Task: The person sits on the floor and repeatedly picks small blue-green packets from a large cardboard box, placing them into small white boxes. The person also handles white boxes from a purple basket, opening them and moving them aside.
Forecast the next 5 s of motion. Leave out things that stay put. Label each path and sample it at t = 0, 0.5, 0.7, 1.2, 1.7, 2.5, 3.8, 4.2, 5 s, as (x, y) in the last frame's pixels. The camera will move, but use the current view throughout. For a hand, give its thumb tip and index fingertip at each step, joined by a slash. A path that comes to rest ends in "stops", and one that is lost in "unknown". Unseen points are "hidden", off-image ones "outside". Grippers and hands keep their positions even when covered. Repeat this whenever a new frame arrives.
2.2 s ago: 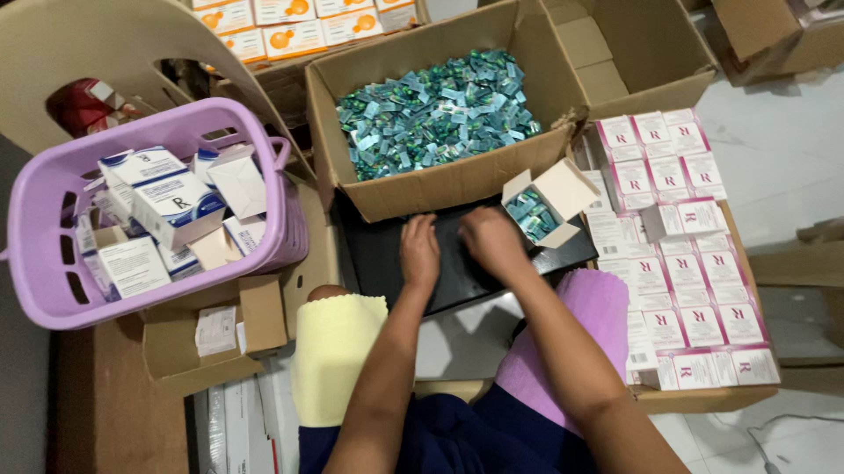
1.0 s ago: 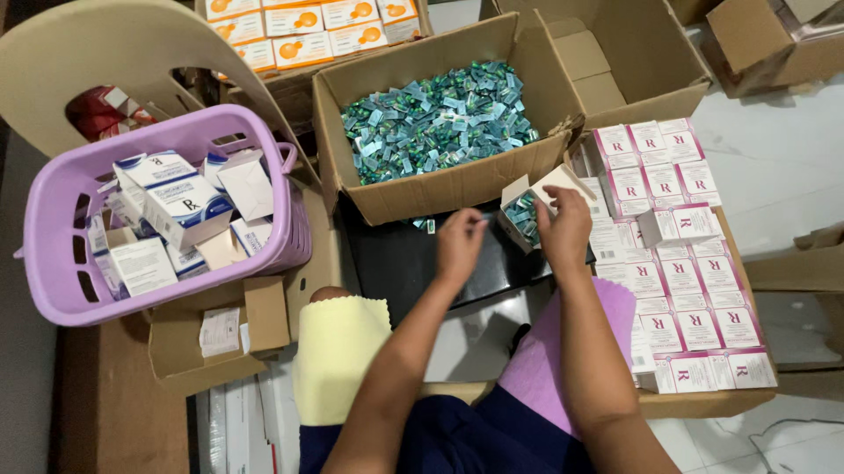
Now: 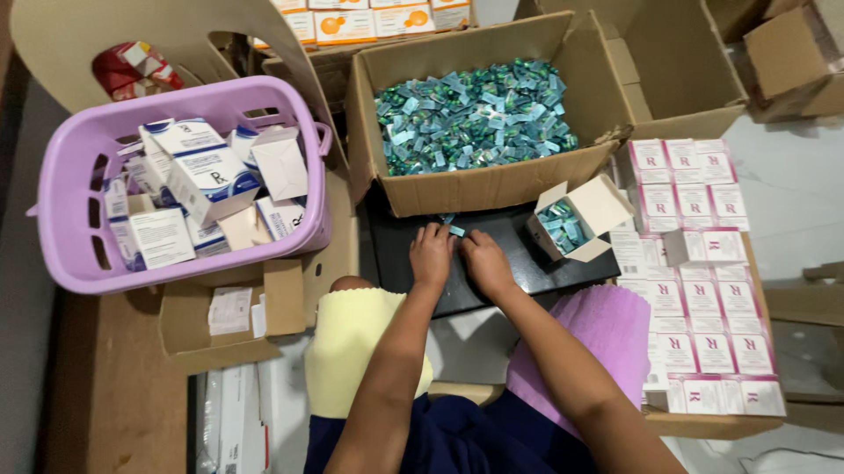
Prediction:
white and blue Rx box filled with packets: (567, 225) (567, 225) (567, 225) (567, 225) (567, 225) (567, 225) (457, 240) (448, 239) (453, 244)
small blue-green packet: (456, 232) (479, 247) (555, 229) hidden hidden hidden hidden hidden hidden
small blue-green packet: hidden (463, 235) (468, 237) (539, 220) hidden hidden hidden hidden hidden
left hand: (453, 238)/(447, 227) (457, 240)/(456, 238) (464, 242)/(463, 240) (534, 226)/(537, 215) (448, 228)/(445, 225) (456, 243)/(450, 242) (429, 245)/(429, 237) (433, 247)/(424, 228) (423, 243)/(430, 229)
right hand: (465, 251)/(464, 248) (481, 252)/(481, 241) (548, 223)/(552, 215) (584, 202)/(586, 201) (458, 228)/(456, 212) (545, 223)/(549, 215) (494, 221)/(495, 216) (466, 241)/(483, 202) (473, 260)/(471, 252)

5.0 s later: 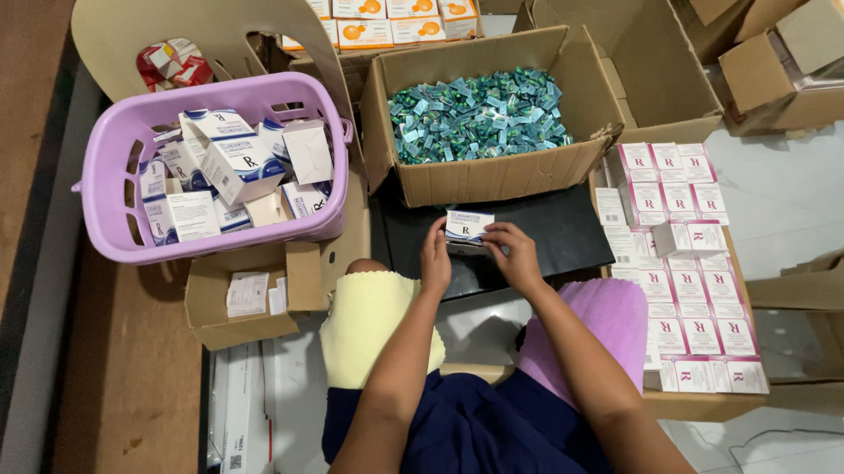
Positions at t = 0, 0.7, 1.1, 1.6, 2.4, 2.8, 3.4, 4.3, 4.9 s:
white and blue Rx box filled with packets: (468, 230) (468, 230) (462, 226) (216, 207) outside outside outside hidden hidden
empty white and blue Rx box: (243, 167) (243, 167) (243, 167) (243, 167) (243, 167) (243, 167) (324, 118) (468, 214) (462, 203)
left hand: (439, 231)/(446, 219) (452, 236)/(454, 227) (470, 272)/(450, 223) (240, 246)/(186, 220) outside outside (270, 220)/(243, 201) (440, 215)/(447, 209) (432, 208)/(436, 199)
right hand: (487, 245)/(485, 237) (484, 253)/(483, 242) (469, 246)/(479, 219) (249, 239)/(241, 196) (3, 314)/outside (158, 212)/(127, 201) (339, 171)/(358, 108) (473, 253)/(463, 223) (490, 216)/(488, 208)

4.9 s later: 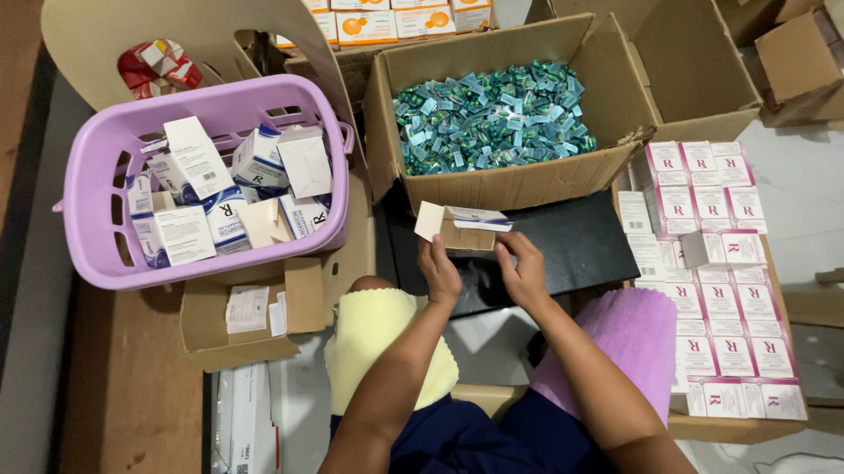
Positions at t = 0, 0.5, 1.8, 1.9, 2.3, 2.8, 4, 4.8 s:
empty white and blue Rx box: (468, 230) (506, 233) (505, 228) (508, 228) (506, 251) (517, 262) (572, 226) (592, 221)
left hand: (435, 237)/(440, 223) (477, 245)/(470, 219) (514, 281)/(467, 216) (515, 282)/(469, 219) (517, 284)/(479, 232) (522, 297)/(496, 241) (486, 230)/(461, 205) (485, 225)/(473, 207)
right hand: (499, 246)/(498, 237) (522, 243)/(529, 226) (513, 253)/(542, 206) (518, 252)/(539, 209) (520, 247)/(526, 228) (525, 250)/(522, 246) (557, 226)/(561, 207) (486, 223)/(502, 202)

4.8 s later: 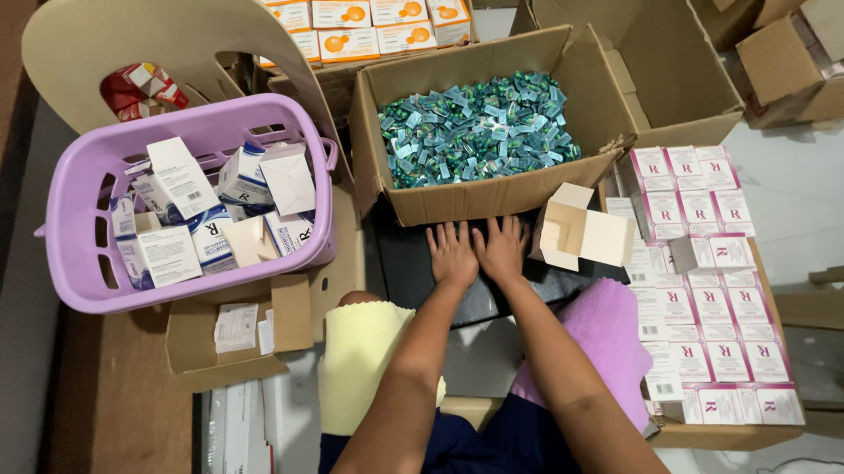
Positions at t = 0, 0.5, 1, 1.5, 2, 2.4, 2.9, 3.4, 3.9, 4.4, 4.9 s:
handful of blue-green packets: hidden hidden hidden hidden hidden hidden hidden (451, 152) (433, 125) (450, 233) (445, 231)
handful of blue-green packets: hidden hidden hidden hidden hidden hidden hidden (476, 147) (498, 108) (497, 221) (491, 227)
left hand: (474, 235)/(462, 217) (474, 239)/(469, 216) (475, 238)/(466, 212) (476, 257)/(468, 231) (475, 263)/(483, 233) (435, 141)/(409, 116) (460, 202)/(452, 148) (447, 165)/(446, 150) (447, 124)/(440, 124) (451, 219)/(450, 221) (461, 229)/(452, 223)
right hand: (475, 233)/(490, 211) (474, 238)/(483, 216) (473, 239)/(488, 211) (474, 258)/(477, 238) (484, 257)/(491, 237) (507, 129)/(524, 102) (469, 185)/(486, 145) (475, 162)/(470, 140) (480, 119)/(485, 102) (485, 220)/(496, 202) (477, 241)/(482, 226)

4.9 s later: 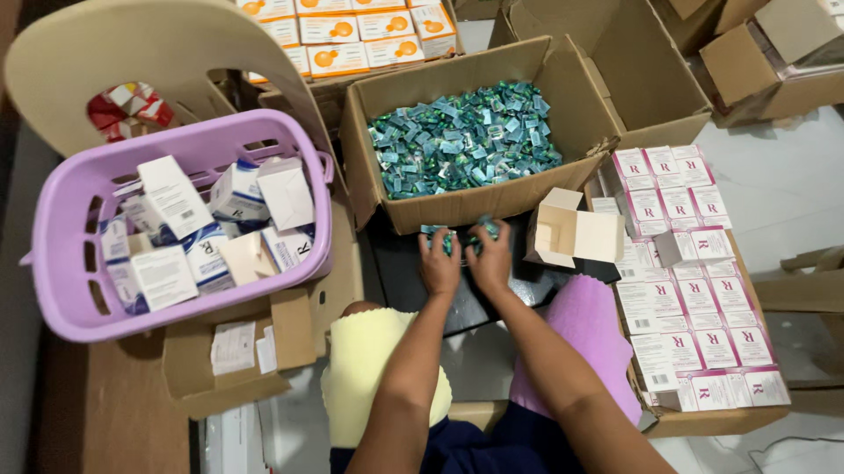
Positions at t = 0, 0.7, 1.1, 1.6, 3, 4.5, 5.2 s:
handful of blue-green packets: hidden hidden hidden hidden (451, 186) (464, 240) (470, 245)
left hand: (454, 236)/(445, 231) (464, 246)/(455, 233) (466, 250)/(462, 230) (464, 247)/(460, 234) (448, 208)/(450, 170) (456, 232)/(445, 224) (468, 249)/(460, 226)
right hand: (469, 247)/(473, 232) (467, 250)/(471, 233) (474, 242)/(475, 236) (471, 243)/(475, 233) (466, 199)/(450, 175) (477, 241)/(482, 223) (475, 248)/(477, 225)

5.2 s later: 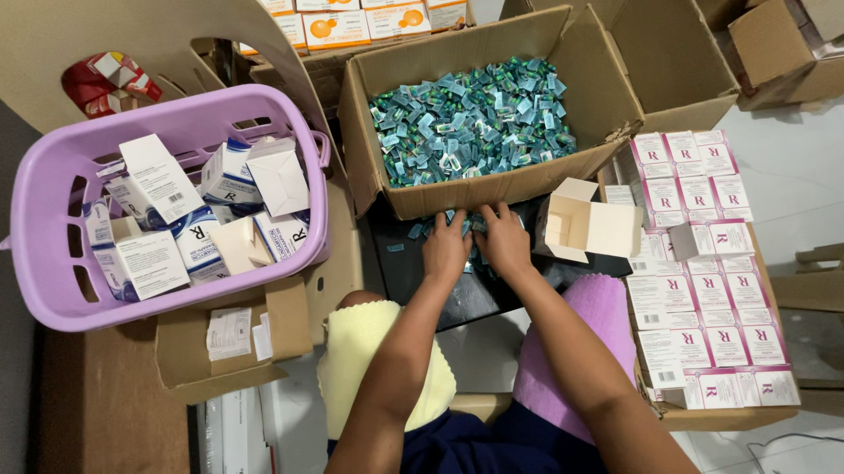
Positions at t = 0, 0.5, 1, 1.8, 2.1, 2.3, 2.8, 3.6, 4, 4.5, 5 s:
empty white and blue Rx box: (571, 224) (571, 224) (571, 224) (571, 224) (571, 224) (581, 226) (583, 225) (574, 243) (567, 219) (564, 218) (572, 239)
left hand: (470, 236)/(462, 211) (470, 238)/(466, 212) (459, 233)/(465, 211) (449, 233)/(456, 214) (445, 235)/(450, 223) (446, 239)/(452, 228) (451, 254)/(457, 246) (462, 263)/(463, 253) (458, 257)/(460, 249) (454, 254)/(453, 243) (462, 246)/(460, 236)
right hand: (477, 235)/(480, 210) (486, 235)/(485, 214) (488, 233)/(487, 217) (490, 221)/(494, 218) (499, 227)/(494, 217) (531, 222)/(559, 210) (571, 243)/(562, 236) (553, 266)/(569, 207) (559, 231)/(561, 185) (543, 235)/(558, 181) (532, 241)/(543, 198)

